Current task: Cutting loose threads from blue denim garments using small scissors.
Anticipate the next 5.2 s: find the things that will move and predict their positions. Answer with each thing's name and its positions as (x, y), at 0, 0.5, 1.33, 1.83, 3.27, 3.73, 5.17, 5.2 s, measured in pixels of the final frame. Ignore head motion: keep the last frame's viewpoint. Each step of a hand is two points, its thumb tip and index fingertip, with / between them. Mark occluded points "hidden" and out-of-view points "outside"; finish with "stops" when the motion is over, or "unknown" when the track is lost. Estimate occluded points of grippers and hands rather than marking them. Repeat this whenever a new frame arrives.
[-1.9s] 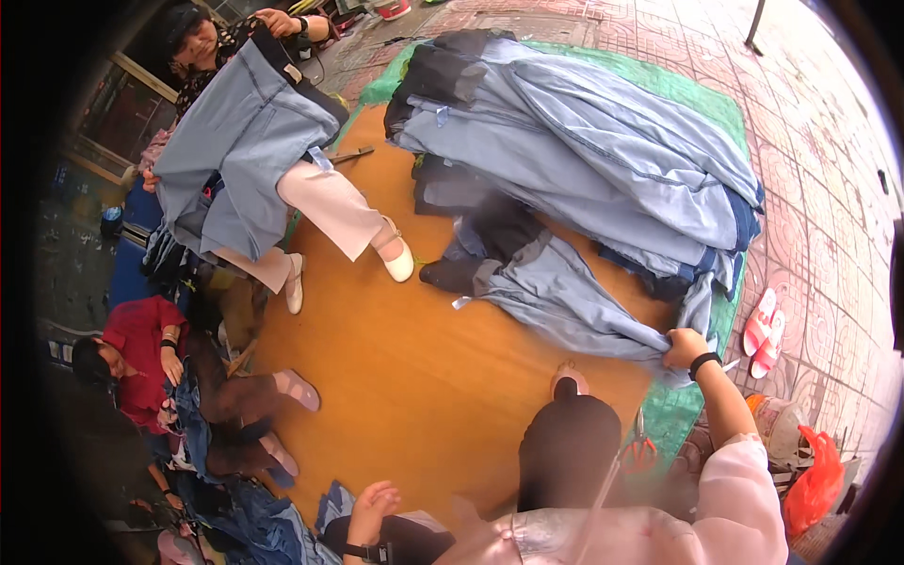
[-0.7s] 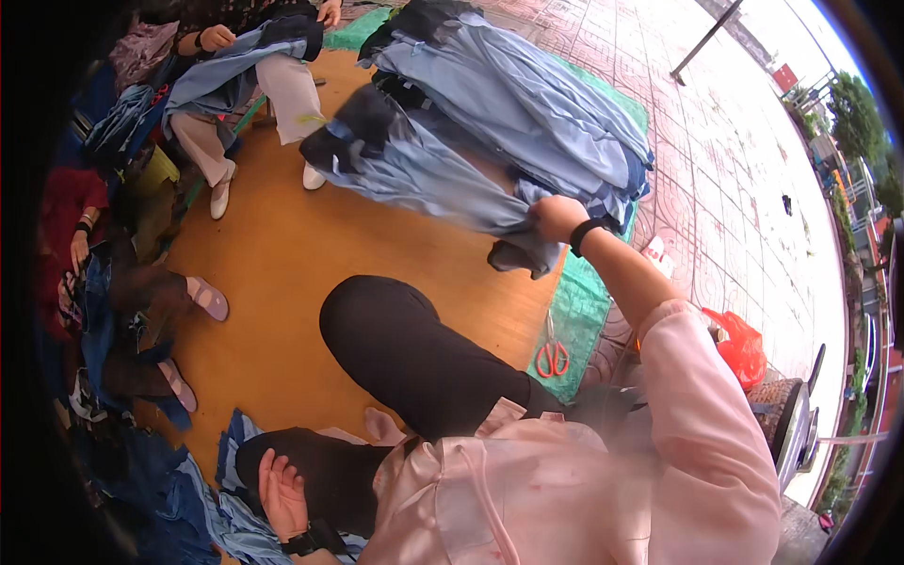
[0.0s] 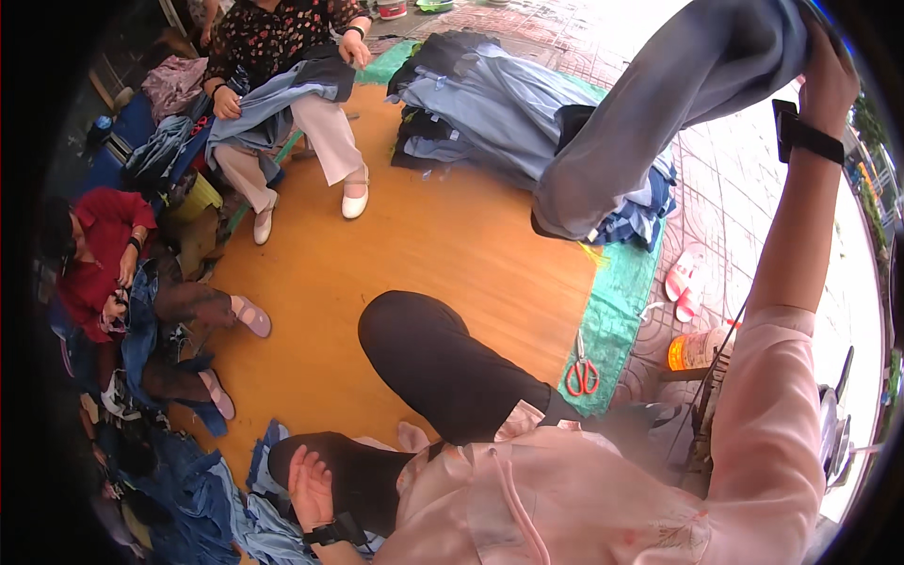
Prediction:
light blue inside-out jeans: (643, 120) (525, 307) (501, 208) (580, 206) (411, 219) (553, 173) (569, 61) (565, 61)
small black thread snips: hidden (551, 239) (605, 134) (641, 54) hidden hidden hidden hidden
left hand: (300, 466)/(299, 447) (312, 475)/(310, 458) (315, 484)/(314, 465) (319, 459)/(319, 439) (305, 484)/(278, 468) (302, 479)/(277, 462) (291, 461)/(271, 445) (291, 460)/(271, 445)
right hand: (793, 21)/(788, 6) (548, 260)/(545, 255) (574, 281)/(571, 276) (637, 73)/(618, 65) (522, 184)/(516, 176) (605, 146)/(605, 146) outside outside

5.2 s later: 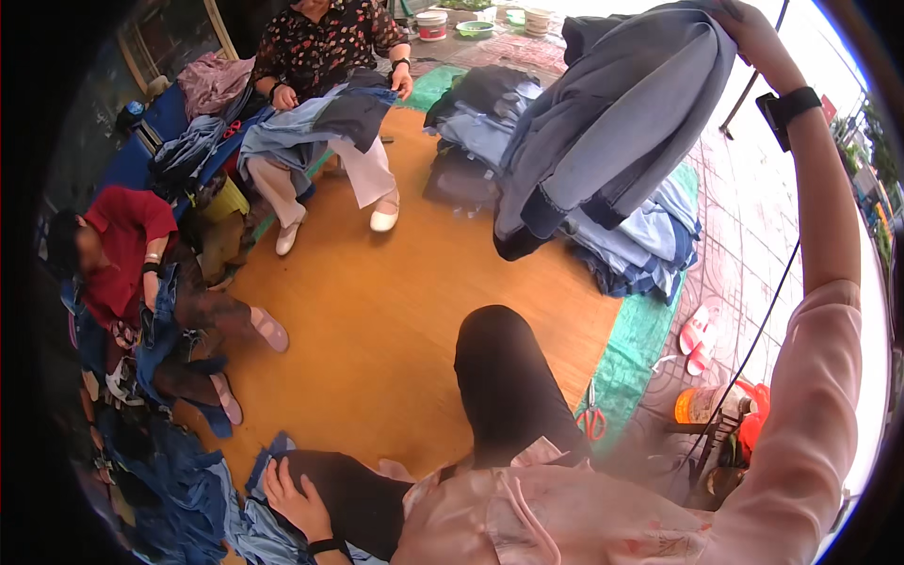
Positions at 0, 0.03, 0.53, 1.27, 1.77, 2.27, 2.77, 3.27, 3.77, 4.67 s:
light blue inside-out jeans: (614, 120) (610, 120) (531, 252) (531, 252) (541, 240) (542, 238) (544, 261) (532, 258) (520, 250) (385, 397)
small black thread snips: hidden hidden hidden (615, 354) hidden hidden hidden hidden (629, 319) hidden
left hand: (302, 480)/(284, 463) (302, 479)/(284, 463) (299, 492)/(280, 473) (292, 507)/(270, 488) (290, 495)/(266, 484) (275, 503)/(252, 496) (285, 467)/(266, 462) (278, 487)/(257, 480) (296, 493)/(275, 479) (375, 556)/(368, 562)
right hand: (711, 23)/(703, 16) (714, 25)/(708, 19) (657, 311)/(646, 300) (601, 356)/(607, 361) (632, 335)/(632, 334) (617, 251)/(630, 235) (546, 288)/(545, 278) (518, 272)/(516, 271) (632, 327)/(632, 327) (499, 391)/(503, 387)

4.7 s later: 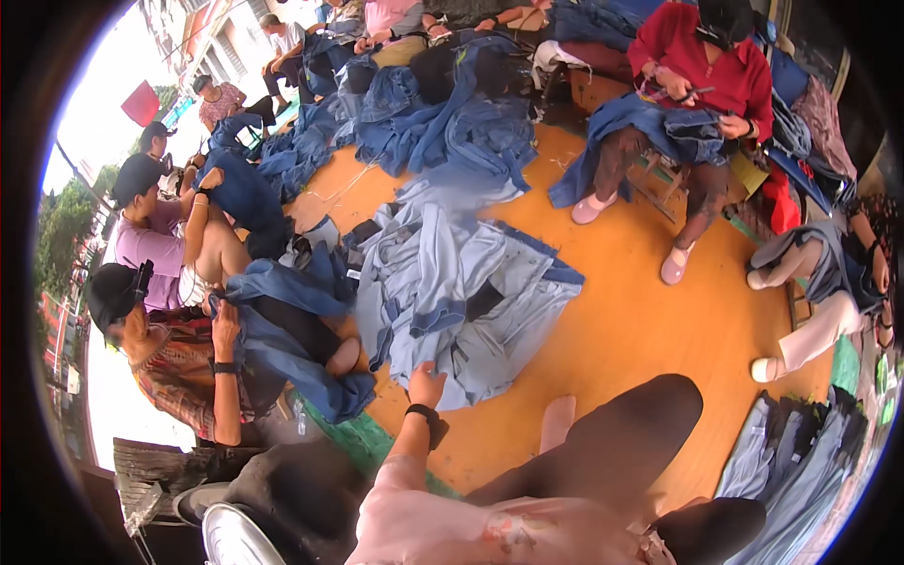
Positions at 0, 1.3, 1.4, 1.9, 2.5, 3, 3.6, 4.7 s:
light blue inside-out jeans: (431, 282) (436, 277) (434, 277) (429, 282) (431, 277) (441, 265) (485, 339) (693, 424)
left hand: (443, 375)/(432, 364) (455, 380)/(435, 366) (442, 377)/(432, 365) (442, 371)/(442, 363) (447, 364)/(448, 350) (448, 323)/(449, 316) (586, 458)/(597, 457) (574, 379)/(567, 357)
right hand: (655, 513)/(654, 514) (642, 525)/(642, 523) (637, 524)/(638, 521) (653, 480)/(653, 476) (665, 478)/(666, 473) (680, 508)/(682, 502) (735, 458)/(730, 452) (700, 483)/(698, 477)

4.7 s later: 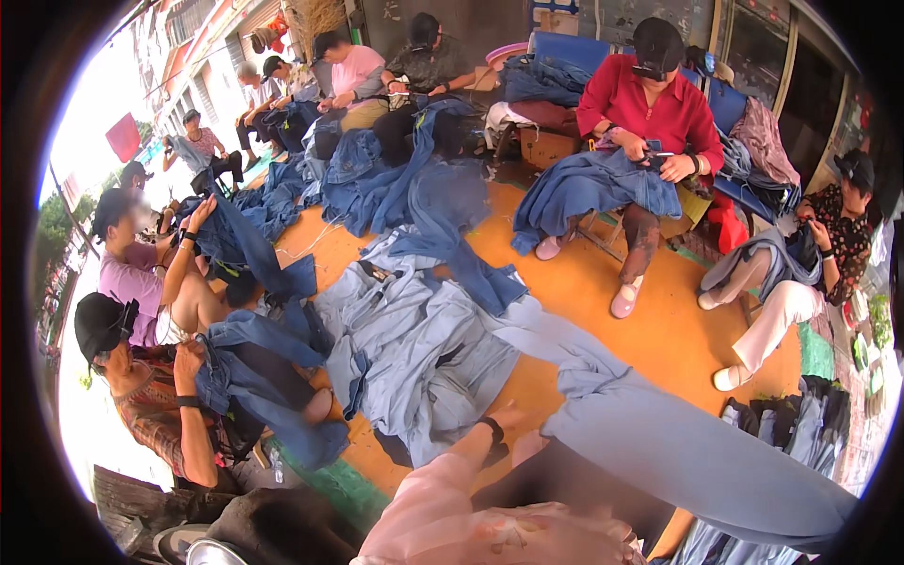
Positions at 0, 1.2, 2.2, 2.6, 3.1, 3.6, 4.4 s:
light blue inside-out jeans: (650, 431) (584, 452) (597, 385) (686, 397) (611, 467) (625, 461) (646, 458)
small black thread snips: hidden hidden hidden hidden (681, 543) (671, 523) (646, 477)
left hand: (533, 413)/(525, 395) (473, 445)/(473, 435) (535, 309)/(530, 300) (553, 313)/(557, 288) (516, 424)/(521, 418) (572, 383)/(572, 389) (590, 450)/(594, 440)
right hand: (672, 484)/(669, 480) (713, 499)/(713, 504) (676, 380)/(681, 374) (747, 489)/(770, 466) (660, 542)/(666, 530) (703, 505)/(703, 504) (641, 489)/(650, 462)

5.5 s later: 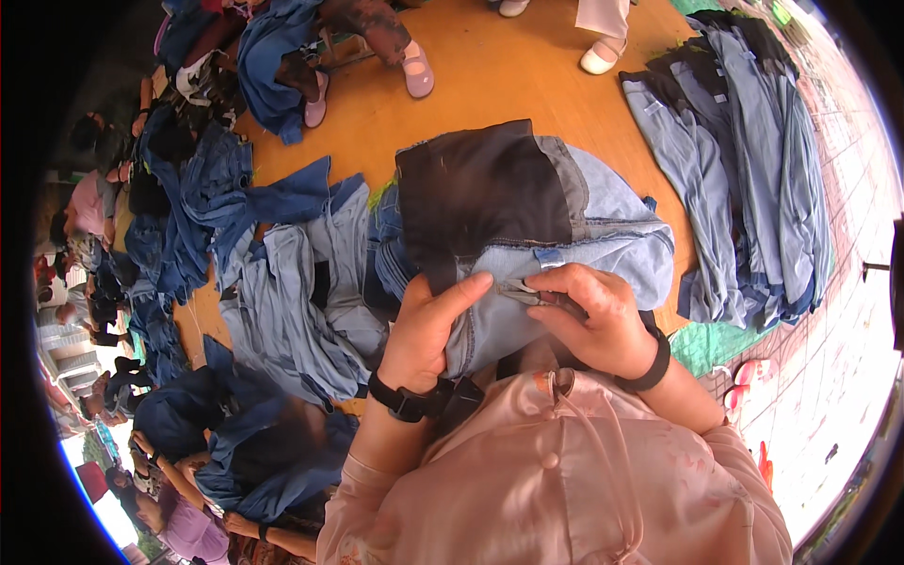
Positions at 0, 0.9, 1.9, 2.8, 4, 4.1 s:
small black thread snips: (534, 295) (532, 298) (534, 299) (567, 283) (497, 262) (495, 262)
left hand: (485, 278)/(488, 257) (487, 279)/(490, 259) (487, 278)/(495, 261) (441, 262)/(457, 254) (425, 266)/(438, 251) (425, 266)/(438, 251)
right hand: (538, 314)/(538, 284) (538, 312)/(535, 288) (538, 321)/(536, 292) (555, 298)/(558, 269) (503, 283)/(492, 250) (503, 282)/(490, 251)

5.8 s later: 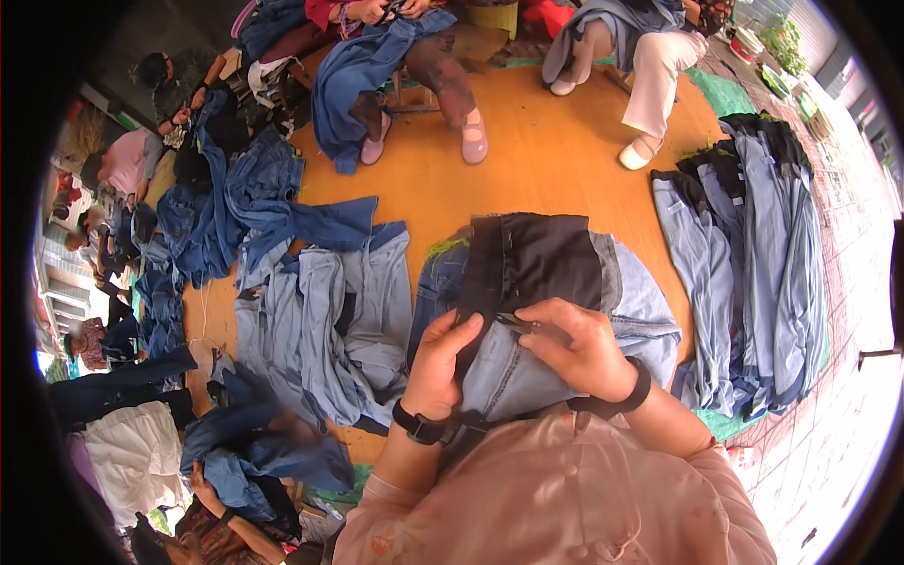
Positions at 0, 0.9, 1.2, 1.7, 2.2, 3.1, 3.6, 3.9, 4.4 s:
light blue inside-out jeans: (551, 297) (557, 307) (564, 318) (564, 322) (564, 323) (572, 312) (556, 324) (551, 324) (561, 315)
small black thread snips: (520, 323) (535, 389) (579, 404) (638, 397) (654, 385) (605, 304) (616, 314) (625, 346) (568, 359)
left hand: (477, 319)/(487, 306) (476, 333)/(489, 315) (459, 339)/(466, 314) (458, 333)/(464, 301) (445, 358)/(452, 325) (536, 350)/(554, 340) (494, 400)/(498, 393) (516, 422)/(547, 396) (486, 320)/(464, 282)
right hand: (528, 344)/(526, 316) (535, 405)/(526, 382) (578, 420)/(573, 397) (622, 407)/(628, 378) (644, 389)/(647, 381) (591, 316)/(591, 318) (597, 323)/(601, 325) (611, 354)/(617, 341) (566, 364)/(555, 338)

